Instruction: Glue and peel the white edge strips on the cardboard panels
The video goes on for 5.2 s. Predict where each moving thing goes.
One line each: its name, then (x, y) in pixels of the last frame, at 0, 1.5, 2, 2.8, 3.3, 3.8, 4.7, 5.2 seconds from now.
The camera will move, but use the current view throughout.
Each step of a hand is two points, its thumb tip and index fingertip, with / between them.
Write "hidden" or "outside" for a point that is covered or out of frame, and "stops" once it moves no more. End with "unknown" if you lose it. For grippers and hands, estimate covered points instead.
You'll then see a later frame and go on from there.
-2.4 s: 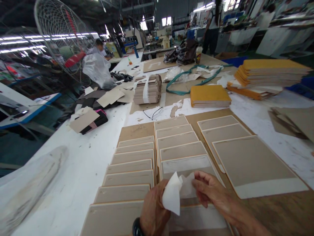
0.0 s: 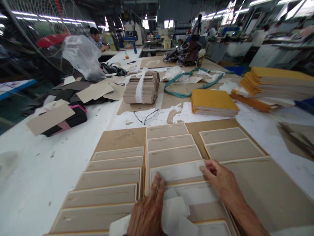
bundle of white strips: (174, 213) (175, 215) (171, 207) outside outside (266, 227) (292, 235) outside
three overlapping cardboard panels: (250, 174) (250, 174) (250, 174) (250, 174) (250, 174) (253, 180) (241, 173) (266, 202)
left hand: (153, 226)/(163, 180) (153, 213)/(163, 179) (156, 213)/(156, 182) unknown
right hand: (203, 166)/(203, 167) (199, 183)/(201, 164) (207, 173)/(207, 161) unknown

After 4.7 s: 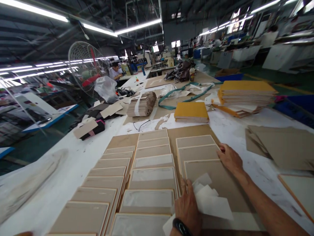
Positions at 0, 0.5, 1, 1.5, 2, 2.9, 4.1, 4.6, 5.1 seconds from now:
bundle of white strips: (209, 200) outside outside outside outside outside outside outside outside
white edge strip: hidden hidden hidden outside outside (225, 211) (230, 203) (232, 204) (226, 201)
three overlapping cardboard panels: (206, 169) (220, 191) (219, 195) stops
left hand: (191, 216)/(188, 182) outside/(199, 220) outside outside outside outside/(212, 208) outside/(211, 204) outside/(211, 206) (201, 233)/(213, 205)
right hand: (219, 150)/(219, 145) (237, 176)/(236, 167) outside/(225, 228) outside outside (236, 207)/(248, 222) (256, 203)/(259, 201) (259, 203)/(262, 202) (258, 201)/(260, 199)

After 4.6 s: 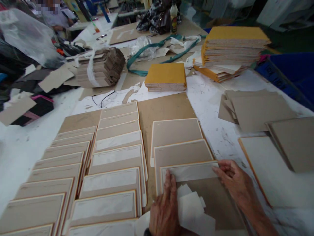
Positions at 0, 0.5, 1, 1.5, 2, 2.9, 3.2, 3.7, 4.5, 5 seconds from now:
bundle of white strips: (191, 210) (186, 204) (190, 210) (189, 210) (186, 210) (186, 207) (179, 207) (181, 209) (180, 207) (180, 206)
left hand: (166, 212)/(172, 178) (160, 201)/(173, 177) (164, 206)/(171, 177) (164, 208)/(171, 178) (160, 209)/(170, 177) (162, 199)/(175, 175) (152, 206)/(167, 176) (155, 207)/(166, 178) (153, 206)/(166, 177) (154, 210)/(166, 177)
right hand: (214, 167)/(216, 165) (213, 166)/(216, 163) (223, 169)/(221, 162) (197, 185)/(188, 174) (188, 183)/(181, 171) (188, 188)/(181, 170) (188, 184)/(181, 171) (188, 184)/(182, 171) (184, 181)/(179, 169) (228, 180)/(227, 175)

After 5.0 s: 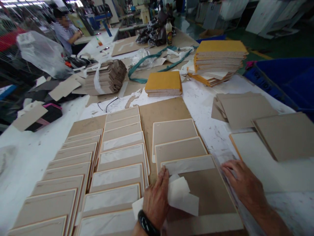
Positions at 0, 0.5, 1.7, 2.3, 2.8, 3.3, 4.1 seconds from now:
bundle of white strips: (180, 194) (173, 186) (171, 167) (170, 167) (171, 169) (169, 171) (177, 175)
white edge strip: hidden (185, 194) (179, 148) (178, 147) (179, 154) (175, 164) (182, 147)
left hand: (157, 198)/(167, 170) (158, 185)/(166, 170) (156, 178)/(163, 153) (157, 177)/(162, 152) (155, 180)/(162, 155) (157, 178)/(160, 154) (163, 175)/(169, 162)
right hand: (221, 169)/(220, 166) (193, 193)/(190, 192) (196, 144)/(196, 147) (195, 143)/(196, 145) (192, 150)/(194, 155) (179, 164)/(183, 173) (196, 139)/(199, 143)

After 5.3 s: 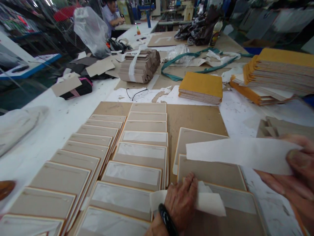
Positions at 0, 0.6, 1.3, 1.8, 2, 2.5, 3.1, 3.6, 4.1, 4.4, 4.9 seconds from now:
bundle of white strips: (206, 201) (204, 198) (199, 185) (199, 187) (200, 187) (202, 189) (198, 184) (198, 184) (198, 189) (202, 200) (203, 199)
white edge strip: (238, 153) (205, 162) (210, 165) (210, 166) (211, 166) (211, 166) (211, 165) (211, 165) (216, 168) (216, 176) (206, 170)
left hand: (189, 196)/(197, 179) (187, 193)/(194, 174) (179, 189)/(188, 163) (180, 187)/(190, 165) (181, 187)/(190, 166) (181, 188)/(192, 168) (177, 187)/(188, 163) (179, 183)/(187, 164) (181, 184)/(190, 170) (185, 192)/(193, 179) (186, 192)/(193, 178)
right hand: (264, 153)/(258, 148) (229, 165)/(228, 169) (234, 169)/(234, 172) (233, 169)/(235, 172) (234, 168)/(235, 173) (236, 168)/(236, 172) (235, 167)/(236, 171) (235, 167)/(237, 171) (243, 170)/(243, 176) (237, 184)/(237, 192) (233, 171)/(234, 177)

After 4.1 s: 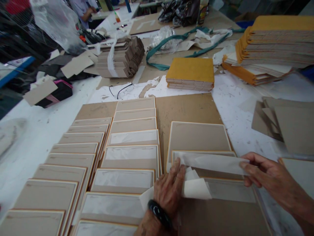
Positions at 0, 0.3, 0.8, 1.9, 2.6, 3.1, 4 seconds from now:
bundle of white strips: (194, 187) (198, 198) (199, 197) (195, 187) (196, 186) (191, 185) (193, 183)
white edge strip: (211, 163) (209, 177) (200, 167) (208, 164) (208, 163) (204, 161) (202, 157)
left hand: (176, 184)/(184, 168) (180, 192)/(187, 176) (182, 191)/(188, 176) (177, 190)/(183, 164) (177, 191)/(184, 164) (172, 189)/(184, 162) (174, 187)/(185, 162)
right hand: (239, 162)/(240, 167) (233, 185)/(233, 191) (228, 165)/(230, 170) (233, 163)/(234, 167) (233, 160)/(234, 167) (233, 160)/(233, 164) (230, 157)/(231, 153)

